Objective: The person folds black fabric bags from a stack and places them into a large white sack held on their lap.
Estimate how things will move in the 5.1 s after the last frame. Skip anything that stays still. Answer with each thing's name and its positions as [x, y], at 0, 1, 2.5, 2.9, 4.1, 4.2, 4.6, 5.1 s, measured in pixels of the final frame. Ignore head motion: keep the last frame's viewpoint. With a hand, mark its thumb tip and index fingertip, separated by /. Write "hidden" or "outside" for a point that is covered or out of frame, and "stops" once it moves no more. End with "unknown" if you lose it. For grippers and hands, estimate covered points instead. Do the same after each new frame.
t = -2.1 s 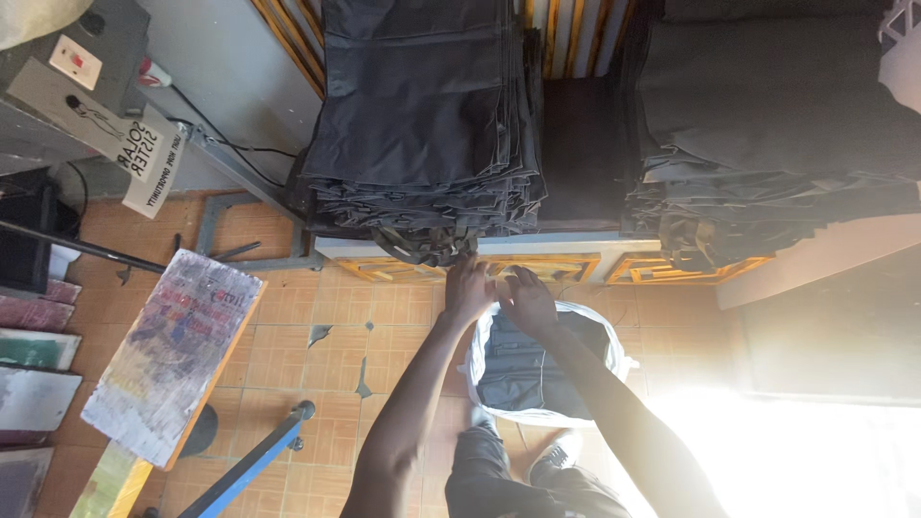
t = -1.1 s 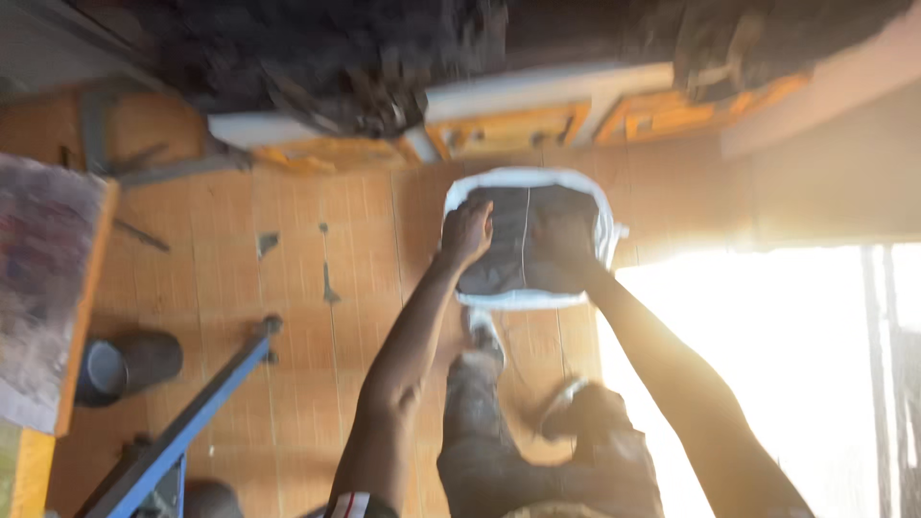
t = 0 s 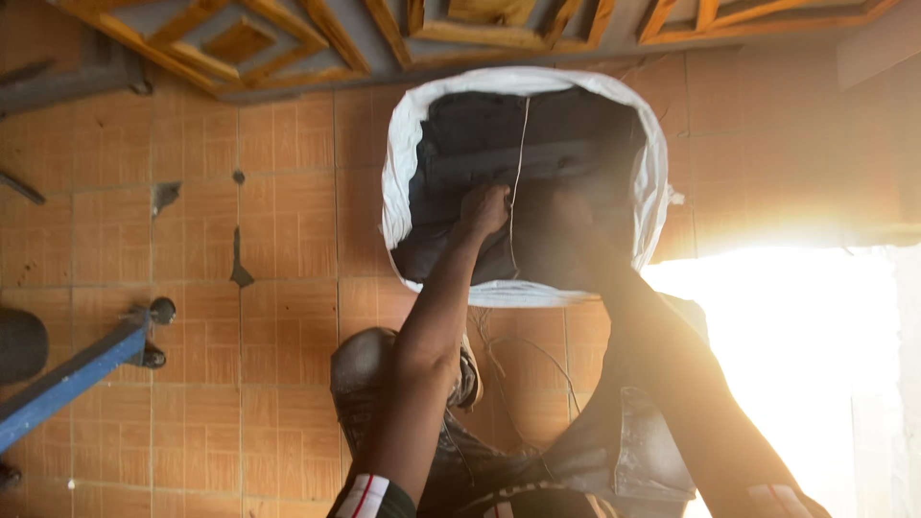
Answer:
black fabric bag: [521, 194] [518, 196] [490, 168] [491, 188] [552, 155] [545, 162] [538, 214] [524, 226]
left hand: [506, 203]/[504, 202] [493, 204]/[493, 195] [479, 196]/[461, 195] [472, 215]/[453, 196] [535, 166]/[530, 143] [530, 162]/[522, 138] [513, 248]/[504, 205] [501, 180]/[499, 179]
right hand: [562, 194]/[562, 204] [535, 211]/[542, 196] [510, 174]/[505, 165] [538, 183]/[538, 182] [549, 181]/[565, 175] [558, 196]/[562, 193] [555, 221]/[553, 224] [550, 207]/[556, 157]

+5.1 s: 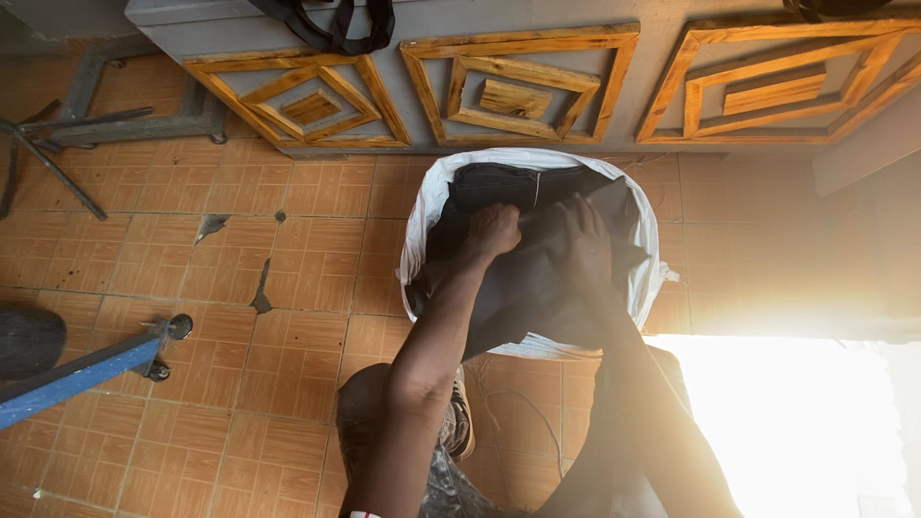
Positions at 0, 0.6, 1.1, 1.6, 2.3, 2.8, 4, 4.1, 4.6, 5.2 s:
black fabric bag: [530, 270] [516, 278] [518, 277] [519, 269] [511, 265] [509, 260] [496, 246] [494, 244] [500, 243] [472, 140]
left hand: [513, 230]/[512, 229] [499, 225]/[514, 210] [519, 204]/[507, 197] [509, 199]/[510, 188] [495, 174]/[495, 179] [495, 165]/[501, 148] [445, 151]/[454, 144] [441, 144]/[450, 139] [455, 138]/[447, 139] [418, 92]/[416, 73]
right hand: [553, 252]/[561, 210] [535, 270]/[535, 202] [543, 221]/[554, 221] [539, 200]/[546, 196] [536, 199]/[538, 197] [521, 171]/[539, 163] [528, 139]/[535, 137] [533, 133]/[538, 132] [531, 137]/[539, 138] [522, 74]/[523, 70]

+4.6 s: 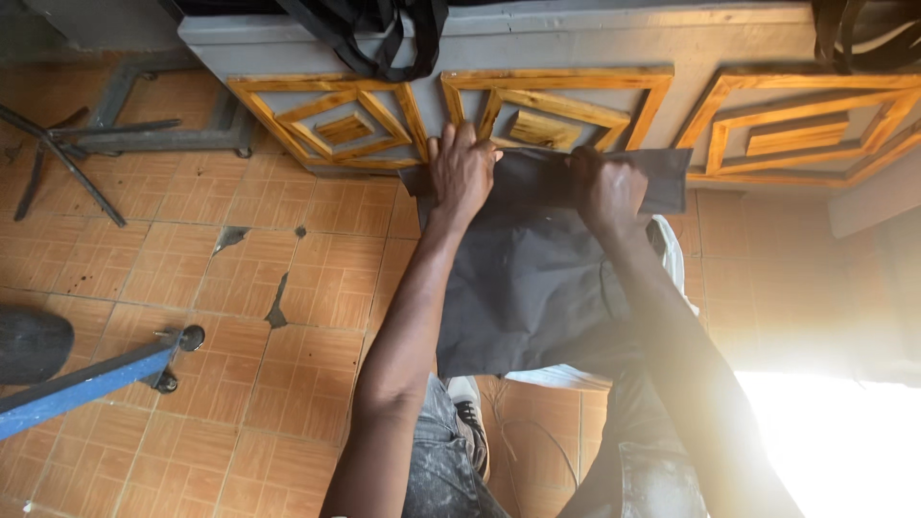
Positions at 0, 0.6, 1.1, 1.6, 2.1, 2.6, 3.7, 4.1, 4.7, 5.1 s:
black fabric bag: [535, 259] [521, 157] outside outside outside hidden outside outside outside outside
left hand: [498, 155]/[490, 156] [470, 110]/[469, 92] outside outside outside unknown
right hand: [572, 158]/[579, 159] [572, 98]/[573, 95] outside outside outside unknown

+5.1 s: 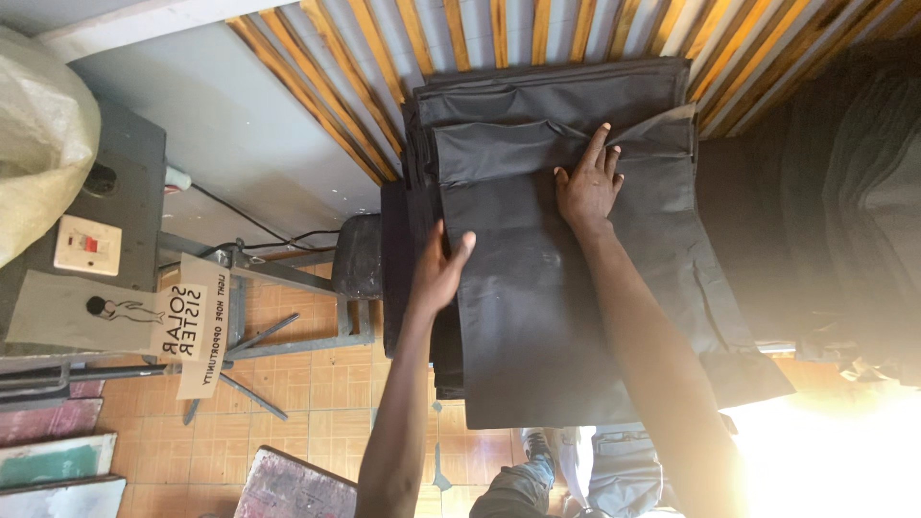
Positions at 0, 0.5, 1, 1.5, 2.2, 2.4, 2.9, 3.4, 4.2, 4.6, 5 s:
black fabric bag: [578, 273] [585, 272] [588, 265] [586, 257] [565, 248] [563, 244] [553, 237] [550, 237] [544, 230] stops
left hand: [475, 235]/[449, 222] [466, 275]/[476, 274] [488, 331]/[493, 331] [473, 271]/[470, 250] [493, 202]/[469, 152] [503, 177]/[465, 131] [489, 158]/[451, 118] [490, 157]/[452, 114] [484, 148]/[451, 113] stops
right hand: [557, 173]/[608, 128] [530, 186]/[576, 141] [453, 245]/[494, 197] [503, 218]/[529, 185] [549, 175]/[584, 127] [572, 153]/[607, 106] [587, 120]/[628, 88] [586, 122]/[628, 91] [592, 125]/[628, 95] [592, 125]/[628, 94] [581, 177]/[618, 155]

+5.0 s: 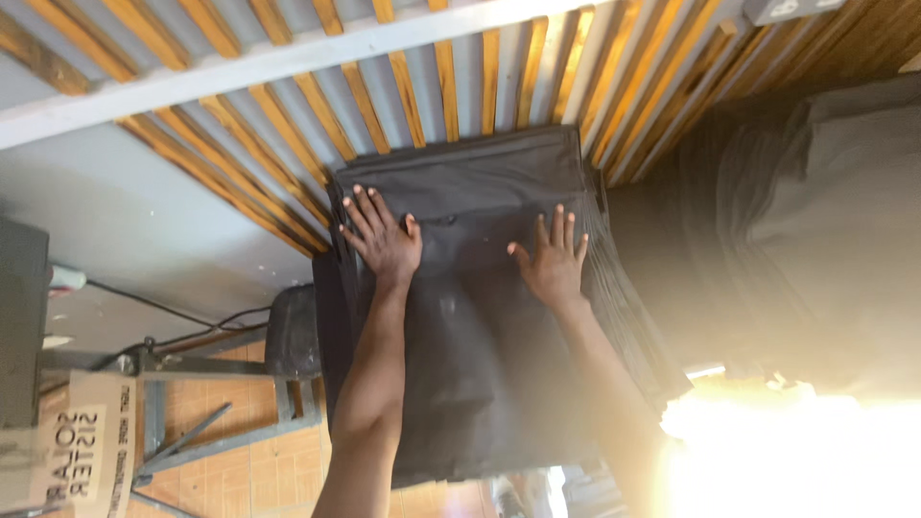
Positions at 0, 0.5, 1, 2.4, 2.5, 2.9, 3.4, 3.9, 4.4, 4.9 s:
left hand: [410, 222]/[372, 193] [513, 314]/[475, 281] [511, 311]/[474, 281] [541, 393]/[514, 360] [552, 409]/[519, 379] [596, 515]/[566, 474] outside outside outside [622, 504]/[617, 492]
right hand: [509, 243]/[540, 218] [537, 304]/[569, 275] [532, 338]/[561, 305] [542, 398]/[557, 358] [548, 428]/[565, 381] outside/[607, 484] outside outside outside [656, 495]/[650, 494]

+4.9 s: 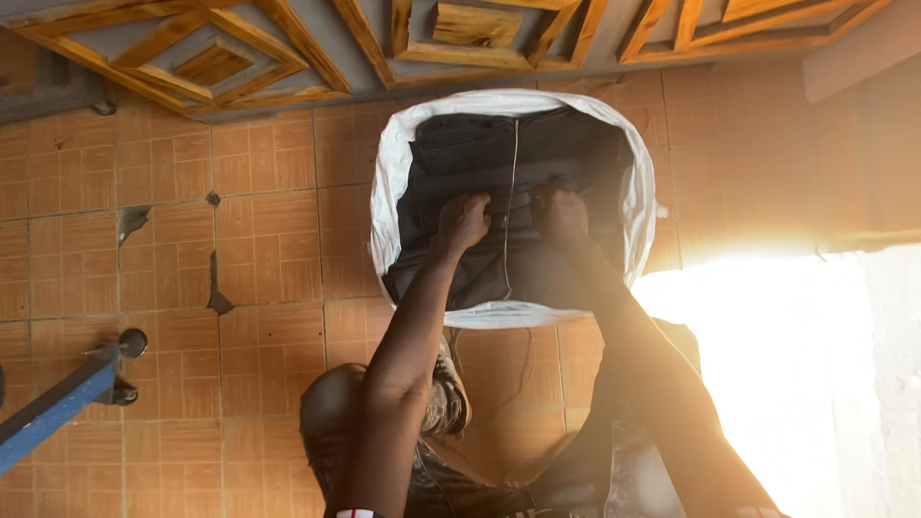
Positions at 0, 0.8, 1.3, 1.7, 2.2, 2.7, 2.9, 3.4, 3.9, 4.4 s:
black fabric bag: [512, 204] [500, 228] [472, 184] [415, 205] [513, 141] [495, 220] [495, 231] [503, 244] [513, 245] [501, 228]
left hand: [488, 211]/[488, 197] [468, 216]/[462, 209] [457, 163]/[448, 172] [433, 155]/[421, 168] [504, 179]/[482, 149] [481, 195]/[484, 208] [469, 184]/[472, 191] [508, 191]/[492, 177] [492, 247]/[506, 182] [465, 157]/[458, 146]
right hand: [538, 190]/[531, 189] [524, 227]/[530, 231] [490, 214]/[497, 188] [481, 227]/[470, 165] [461, 191]/[459, 197] [514, 209]/[516, 205] [514, 229]/[517, 205] [524, 181]/[537, 174] [518, 192]/[542, 184] [525, 181]/[524, 162]

